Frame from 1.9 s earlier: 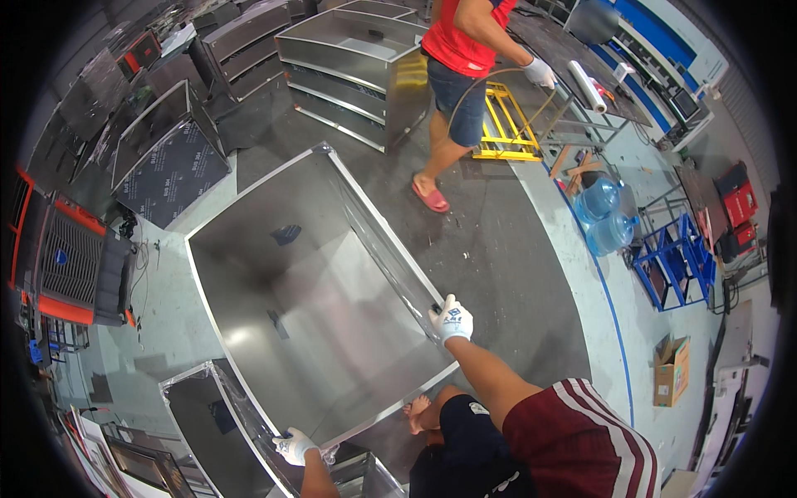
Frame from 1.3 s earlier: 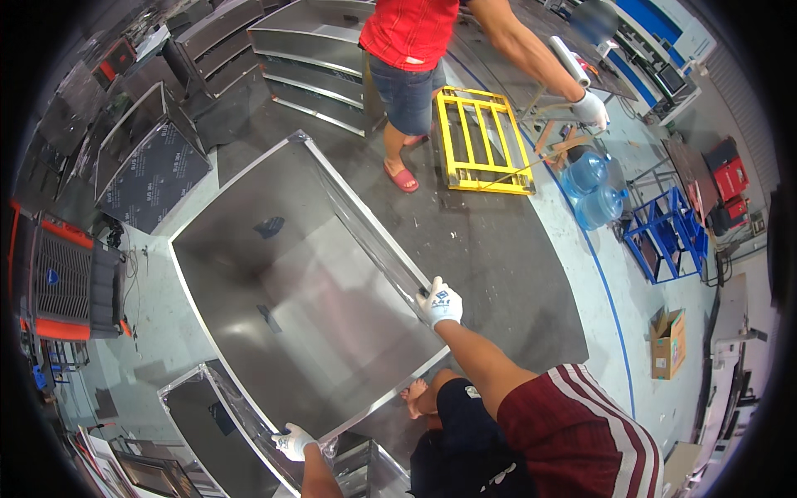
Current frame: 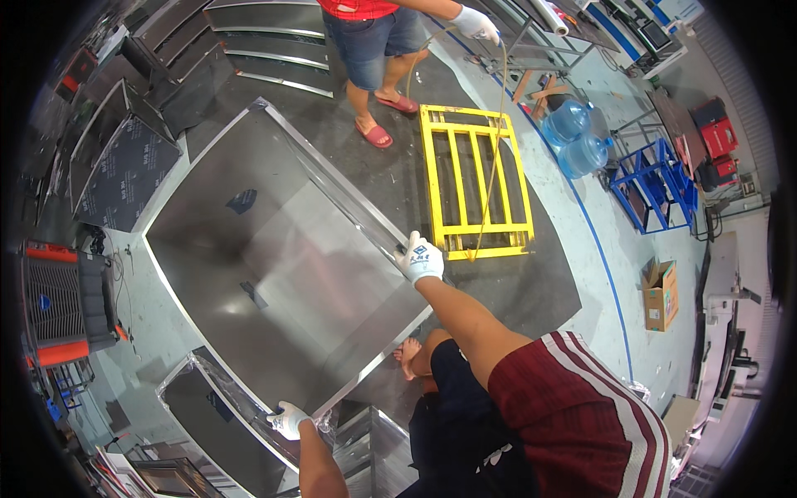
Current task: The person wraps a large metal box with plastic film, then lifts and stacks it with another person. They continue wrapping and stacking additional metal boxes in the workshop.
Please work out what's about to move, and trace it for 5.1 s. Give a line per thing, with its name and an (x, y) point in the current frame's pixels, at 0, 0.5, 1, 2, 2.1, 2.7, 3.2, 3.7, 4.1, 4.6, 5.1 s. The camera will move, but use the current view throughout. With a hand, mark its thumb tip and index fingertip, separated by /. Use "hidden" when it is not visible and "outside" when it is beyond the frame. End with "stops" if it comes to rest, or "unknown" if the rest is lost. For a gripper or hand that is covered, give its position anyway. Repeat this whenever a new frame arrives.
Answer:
large open steel box: (284, 264) (280, 265) (279, 265) (287, 275) (288, 269) (288, 253) (292, 252) (273, 251) (249, 256) (217, 248) (187, 262)
left hand: (278, 405)/(274, 414) (277, 404)/(272, 414) (276, 404)/(273, 413) (280, 408)/(274, 418) (280, 408)/(274, 418) (285, 402)/(279, 412) (287, 400)/(280, 411) (283, 397)/(280, 408) (271, 391)/(265, 404) (241, 361)/(235, 379) (203, 328)/(203, 336)
right hand: (397, 252)/(413, 244) (396, 250)/(412, 245) (395, 250)/(412, 243) (399, 255)/(415, 248) (399, 255)/(414, 249) (402, 251)/(417, 242) (403, 249)/(418, 239) (372, 227)/(388, 216) (327, 205)/(341, 191) (263, 180)/(268, 153) (227, 261)/(223, 229)

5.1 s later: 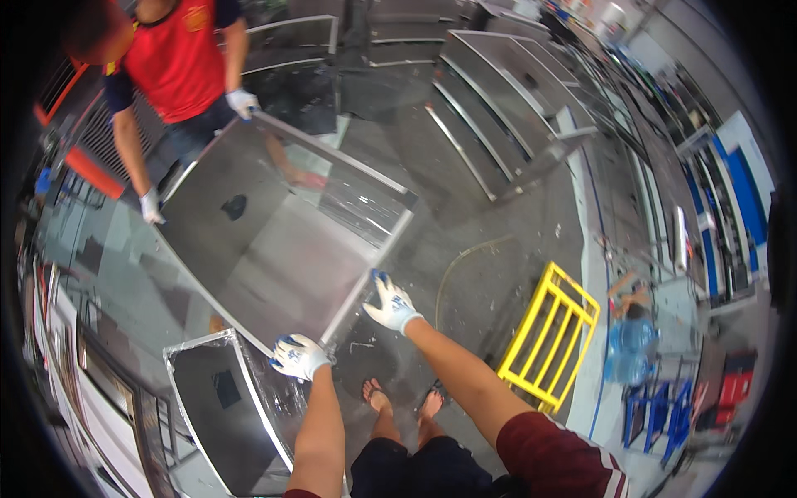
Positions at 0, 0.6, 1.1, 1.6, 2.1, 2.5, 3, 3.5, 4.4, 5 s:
large open steel box: (284, 237) (280, 242) (301, 278) stops
yellow metal dolly: (549, 339) (549, 339) (549, 339) (549, 339) (549, 339) (555, 342) (542, 321) (539, 287) (555, 259) (561, 256)
tan pull rope: (442, 284) (442, 284) (442, 284) (442, 284) (499, 436) (508, 397) (518, 304) (537, 202) (536, 194) (517, 203)
steel cabinet with shelves: (511, 110) (511, 110) (511, 110) (511, 110) (511, 110) (511, 110) (511, 110) (511, 110) (546, 92) (550, 93)
left hand: (290, 336)/(282, 340) (275, 311)/(263, 317) (358, 426)/(348, 414) (381, 429)/(373, 424) (424, 419)/(415, 415) (390, 375)/(380, 371) (393, 221)/(388, 222) (430, 152)/(424, 154) (533, 133)/(527, 142) (565, 156)/(565, 151)
right hand: (367, 307)/(379, 274) (473, 446)/(476, 452) (461, 429)/(463, 436) (481, 410)/(475, 410) (482, 435)/(477, 437) (510, 403)/(509, 401) (521, 353)/(524, 352) (530, 298)/(536, 300) (514, 237)/(514, 236) (509, 208)/(508, 199)

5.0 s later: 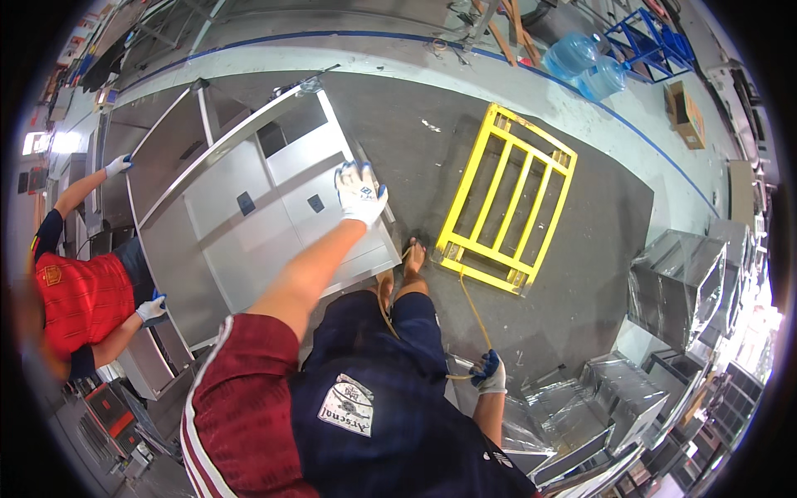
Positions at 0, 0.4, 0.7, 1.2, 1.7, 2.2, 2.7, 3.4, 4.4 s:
yellow metal dolly: (508, 199) (515, 199) (515, 199) (515, 199) (513, 210) (502, 213) (524, 208) (513, 271) (513, 271)
tan pull rope: (479, 324) (474, 323) (466, 319) (454, 322) (393, 301) (420, 322) (451, 343) (501, 319) (591, 307)
steel cabinet with shelves: (255, 212) (266, 207) (256, 213) (249, 212) (268, 207) (353, 187) (491, 194) (580, 212) (599, 208)
left hand: (385, 188)/(366, 174) (368, 217)/(363, 204) (349, 206)/(355, 201) (338, 220)/(349, 215) (380, 227)/(391, 213) (514, 221)/(522, 216) (614, 249)/(614, 239) (651, 233)/(651, 226) (653, 237)/(656, 215)
right hand: (492, 348)/(489, 357) (489, 338)/(484, 349) (479, 339)/(476, 351) (461, 346)/(454, 354) (378, 337)/(379, 342) (453, 377)/(446, 377) (516, 387)/(511, 387) (584, 354)/(577, 358) (651, 330)/(646, 331)

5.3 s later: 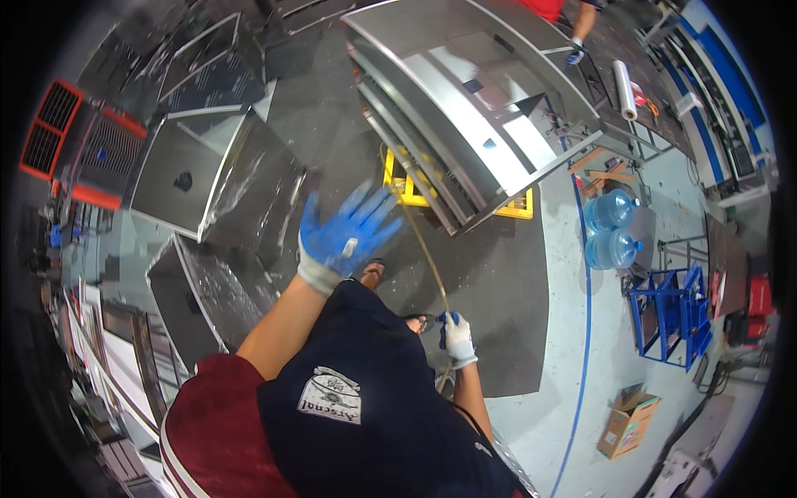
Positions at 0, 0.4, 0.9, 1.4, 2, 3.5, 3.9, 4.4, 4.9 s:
tan pull rope: (432, 268) (395, 243) (313, 227) (336, 253) (331, 242) (320, 262) (318, 258) (311, 263) (307, 264)
left hand: (317, 199)/(370, 188) (236, 194)/(287, 166) (282, 258)/(289, 244) (292, 285)/(292, 278) (330, 256)/(330, 270) (326, 277)/(321, 279) (328, 276)/(321, 278) (321, 280)/(320, 288) (317, 282)/(315, 282)
right hand: (444, 312)/(441, 313) (394, 273)/(390, 267) (306, 257)/(303, 257) (317, 302)/(323, 299) (340, 311)/(345, 309) (338, 331)/(352, 333) (332, 324)/(347, 327) (325, 323)/(338, 326) (315, 320)/(329, 322)

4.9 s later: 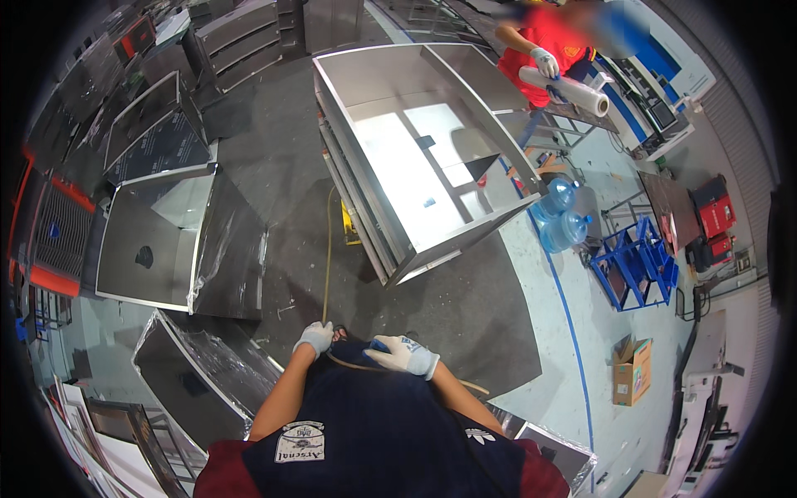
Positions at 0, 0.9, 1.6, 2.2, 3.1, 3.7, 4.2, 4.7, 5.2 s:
tan pull rope: (325, 309) (319, 302) (322, 295) (325, 299) (318, 303) (320, 291) (321, 290) (317, 297) (316, 312)
left hand: (331, 327)/(326, 329) (313, 322)/(313, 323) (312, 316)/(310, 328) (318, 316)/(316, 331) (309, 320)/(309, 334) (313, 308)/(313, 322) (316, 308)/(315, 320) (316, 312)/(315, 325) (322, 324)/(321, 337)
right hand: (366, 353)/(375, 352) (354, 349)/(362, 342) (354, 346)/(360, 340) (356, 341)/(364, 338) (358, 342)/(366, 341) (359, 329)/(367, 327) (358, 328)/(367, 329) (412, 309)/(414, 307) (558, 181)/(562, 182)

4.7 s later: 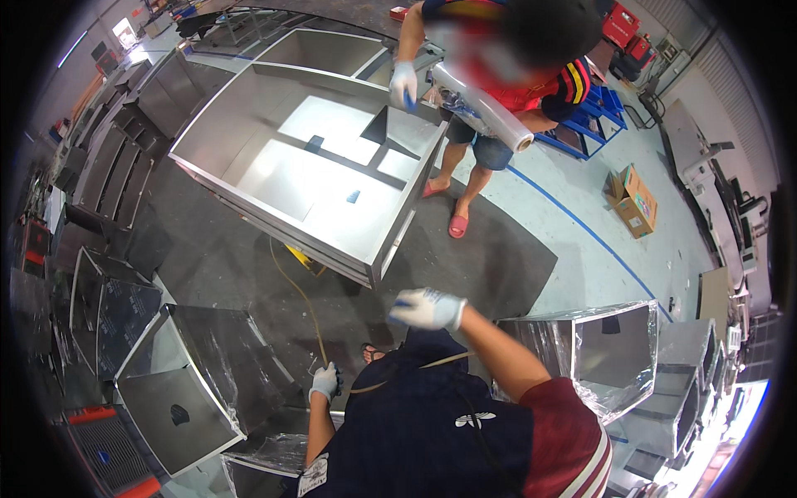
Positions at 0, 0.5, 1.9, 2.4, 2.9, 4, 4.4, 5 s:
tan pull rope: (323, 349) (331, 360) (334, 352) (341, 344) (341, 338) (335, 348) (325, 344) (300, 374)
left hand: (331, 361)/(338, 371) (343, 367)/(351, 377) (344, 357)/(355, 365) (350, 350)/(363, 357) (350, 346)/(364, 353) (345, 355)/(355, 364) (332, 354)/(340, 365) (311, 385)/(320, 391)
right hand: (399, 314)/(401, 308) (452, 95)/(457, 94) (426, 113)/(423, 103) (415, 112)/(414, 108) (413, 112)/(412, 108) (396, 128)/(411, 108) (362, 278)/(364, 246) (366, 260)/(367, 245)

